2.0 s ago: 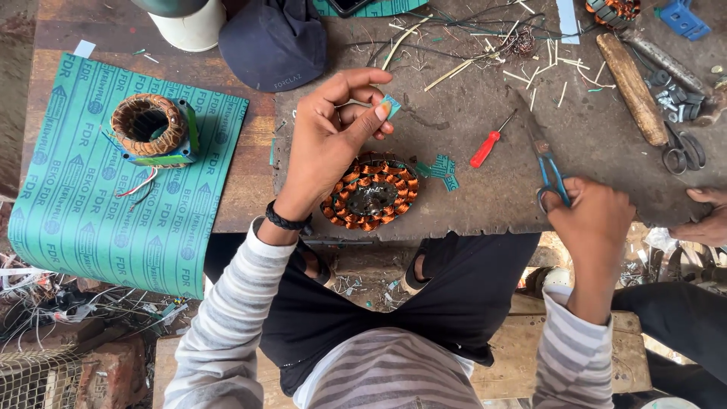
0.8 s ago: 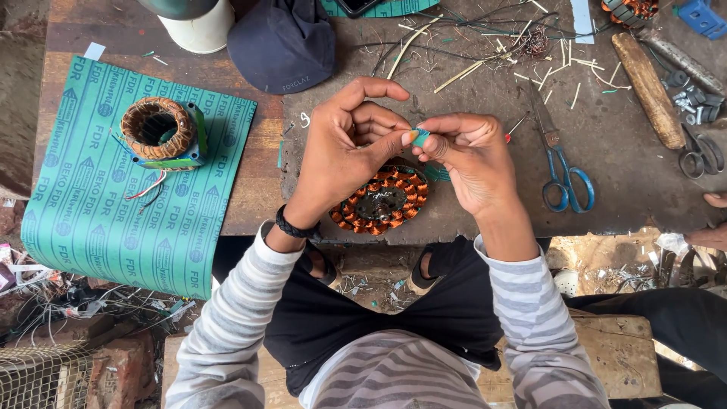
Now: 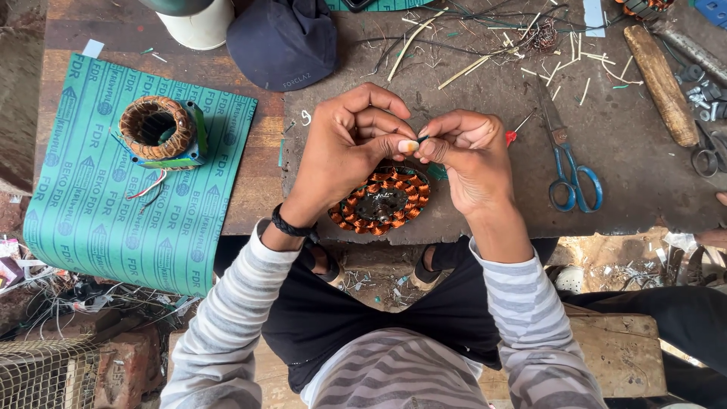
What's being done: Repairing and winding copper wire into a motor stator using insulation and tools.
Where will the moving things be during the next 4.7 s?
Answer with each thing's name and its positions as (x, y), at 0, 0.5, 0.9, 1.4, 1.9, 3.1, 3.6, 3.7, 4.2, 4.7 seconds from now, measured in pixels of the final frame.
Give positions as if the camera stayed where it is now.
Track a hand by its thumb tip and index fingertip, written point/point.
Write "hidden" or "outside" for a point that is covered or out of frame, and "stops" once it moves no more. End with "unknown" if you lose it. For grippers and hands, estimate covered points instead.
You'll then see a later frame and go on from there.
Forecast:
small green insulation paper piece: (421, 140) (418, 148) (413, 145) (412, 146) (416, 137) (401, 190) (401, 192) (401, 195) (399, 199) (403, 205)
left hand: (405, 137)/(405, 113) (409, 143)/(403, 128) (411, 139)/(400, 120) (413, 146)/(391, 99) (407, 131)/(391, 98) (396, 212)/(393, 172) (395, 212)/(394, 173) (395, 213)/(395, 173) (403, 215)/(403, 176) (403, 216)/(406, 178)
right hand: (421, 145)/(428, 134) (415, 152)/(423, 142) (412, 150)/(422, 142) (404, 156)/(406, 127) (416, 138)/(419, 126) (412, 185)/(410, 177) (416, 187)/(412, 181) (415, 188)/(413, 185) (418, 200)/(410, 195) (423, 205)/(409, 194)

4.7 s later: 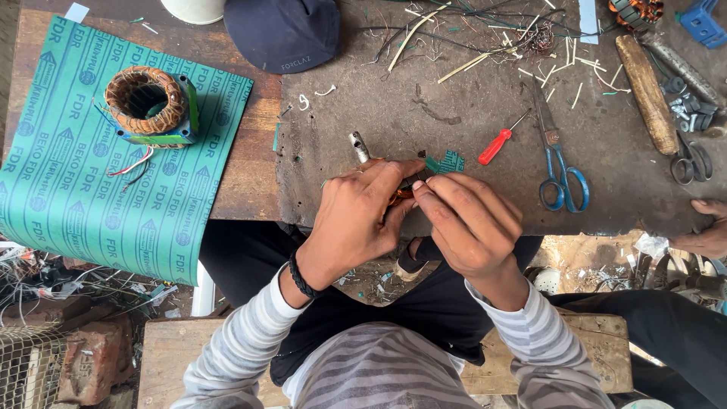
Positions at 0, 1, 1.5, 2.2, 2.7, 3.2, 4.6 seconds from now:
small green insulation paper piece: (412, 192) (417, 205) (419, 209) (420, 213) (416, 222) (415, 223) (414, 243)
copper-wound round stator with shaft: (396, 195) (397, 207) (403, 205) (398, 212) (399, 219) (398, 220) (396, 237)
left hand: (411, 203)/(417, 165) (408, 217)/(416, 184) (410, 212)/(418, 176) (404, 227)/(417, 187) (402, 232)/(412, 197) (402, 232)/(413, 197) (394, 250)/(407, 199)
right hand: (433, 193)/(421, 181) (438, 202)/(431, 202) (438, 207)/(430, 198) (416, 224)/(433, 189) (424, 218)/(423, 209) (425, 219)/(424, 209) (410, 237)/(419, 221)

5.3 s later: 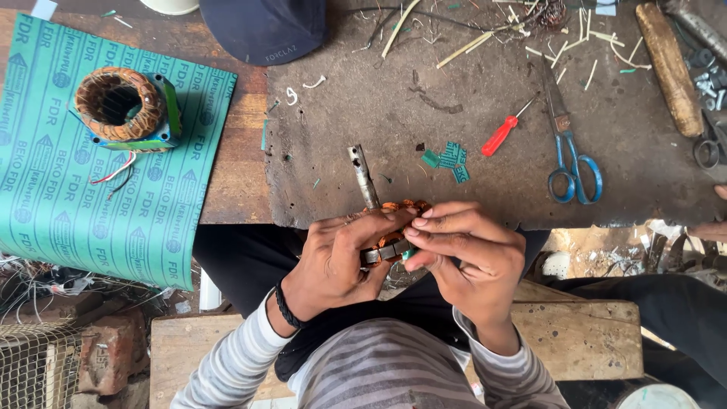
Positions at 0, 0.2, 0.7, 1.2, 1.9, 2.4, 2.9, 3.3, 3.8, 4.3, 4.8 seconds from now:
small green insulation paper piece: (407, 254) (410, 249) (397, 203) (391, 183) (383, 155) (388, 184) (393, 214) (391, 212) (403, 228) (403, 224) (403, 221)
copper-wound round stator with shaft: (387, 245) (388, 243) (382, 199) (379, 185) (379, 183) (380, 181) (384, 208) (382, 219) (390, 226) (397, 225) (396, 212)
red-handled screwdriver: (507, 127) (507, 127) (507, 127) (507, 127) (507, 127) (507, 127) (507, 127) (507, 127) (507, 127) (507, 127) (508, 111)
left hand: (392, 257)/(381, 220) (397, 250)/(388, 214) (398, 219)/(374, 169) (388, 180)/(371, 142) (385, 172)/(371, 154) (384, 175)/(377, 153) (404, 226)/(391, 186) (400, 236)/(393, 198) (414, 245)/(394, 201) (417, 240)/(395, 217) (413, 234)/(400, 203)
right hand: (411, 241)/(412, 228) (415, 235)/(414, 226) (395, 212)/(412, 183) (392, 168)/(397, 146) (390, 174)/(398, 153) (390, 187)/(393, 157) (395, 238)/(431, 190) (405, 269)/(434, 217) (407, 246)/(425, 204) (407, 247)/(413, 211) (494, 105)/(518, 92)

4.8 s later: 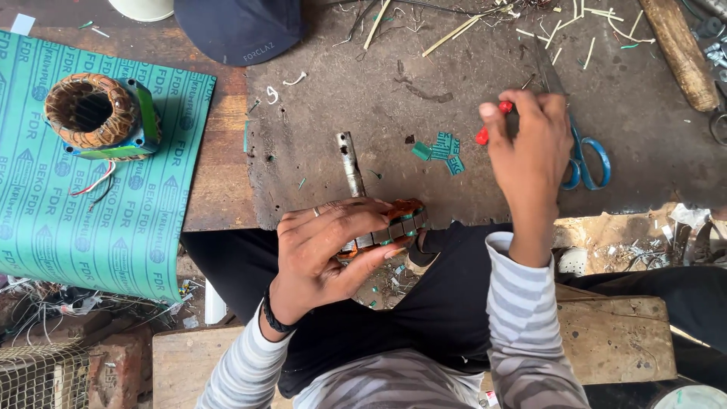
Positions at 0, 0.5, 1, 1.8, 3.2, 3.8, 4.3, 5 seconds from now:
small green insulation paper piece: (386, 241) (388, 231) (393, 228) (393, 228) (400, 225) (372, 154) hidden hidden
copper-wound round stator with shaft: (378, 232) (377, 223) (382, 220) (382, 223) (388, 230) (362, 182) (368, 182) (358, 192)
red-handled screwdriver: (500, 114) (495, 190) (452, 289) (421, 261) (417, 248) (474, 251) (528, 197) (481, 119)
left hand: (398, 254)/(381, 223) (400, 260)/(381, 207) (406, 256)/(388, 204) (405, 254)/(388, 207) (408, 245)/(368, 212) (379, 179)/(353, 134) (371, 175)/(350, 138) (378, 190)/(371, 147)
right hand: (484, 109)/(509, 93) (504, 198)/(497, 164) (432, 278)/(436, 254) (423, 276)/(430, 261) (424, 287)/(424, 253) (458, 255)/(455, 213) (518, 202)/(550, 180) (493, 128)/(500, 100)

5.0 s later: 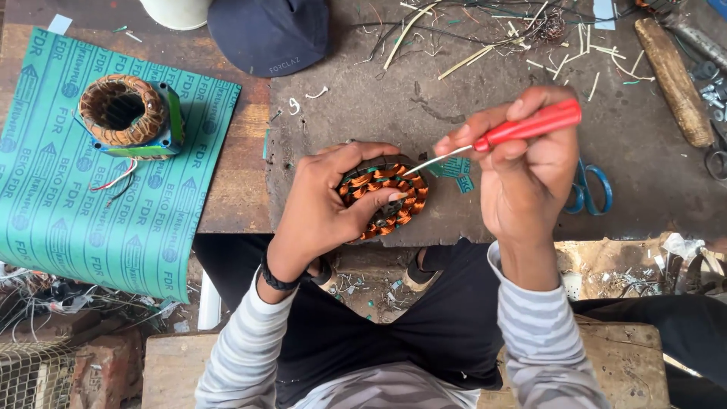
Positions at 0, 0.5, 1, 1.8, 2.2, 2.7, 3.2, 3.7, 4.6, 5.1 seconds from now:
copper-wound round stator with shaft: (378, 197) (383, 195) (382, 192) (377, 177) stops
red-handled screwdriver: (502, 135) (464, 98) (435, 74) (490, 149) (492, 153) (499, 134) (486, 133) (492, 151) (507, 116) (465, 86)
left hand: (397, 195)/(394, 154) (401, 192)/(395, 146) (397, 189)/(394, 141) (393, 181)/(391, 134) (392, 179)/(392, 135) (391, 179)/(393, 136) (388, 179)/(391, 137) (388, 183)/(388, 140) (390, 177)/(390, 137) (384, 177)/(384, 137)
right hand: (515, 143)/(520, 119) (473, 110)/(473, 77) (432, 93)/(418, 84) (483, 151)/(498, 145) (491, 155)/(501, 151) (508, 148)/(512, 120) (487, 147)/(479, 128) (489, 166)/(497, 143) (502, 120)/(518, 103) (464, 101)/(460, 85)

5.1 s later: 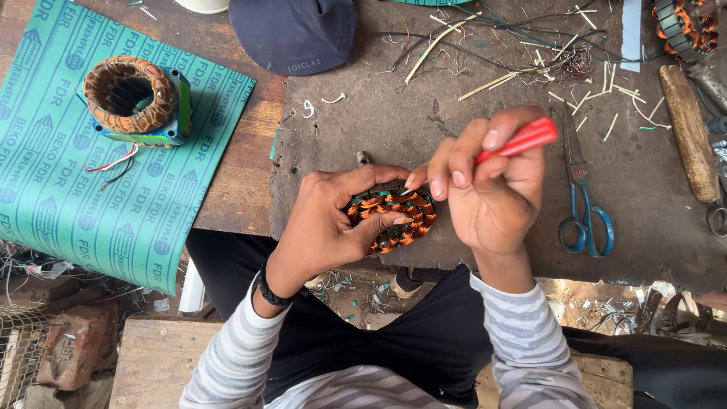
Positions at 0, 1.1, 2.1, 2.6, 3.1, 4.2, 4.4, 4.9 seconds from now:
copper-wound round stator with shaft: (387, 217) (395, 217) (393, 214) (393, 211) (391, 220) (401, 229) (398, 228) (412, 236)
red-handled screwdriver: (500, 150) (582, 150) (529, 128) (532, 129) (488, 226) (556, 144) stops
left hand: (397, 218)/(403, 178) (410, 217)/(407, 176) (405, 216)/(400, 174) (404, 214)/(406, 172) (409, 219)/(407, 178) (411, 230)/(408, 190) (410, 227)/(407, 188) (417, 230)/(406, 172)
right hand: (497, 168)/(494, 145) (634, 175)/(603, 170) (580, 120)/(533, 146) (549, 141)/(503, 160) (473, 261)/(450, 240) (411, 239)/(423, 215) (416, 230)/(422, 208) (507, 237)/(519, 213)

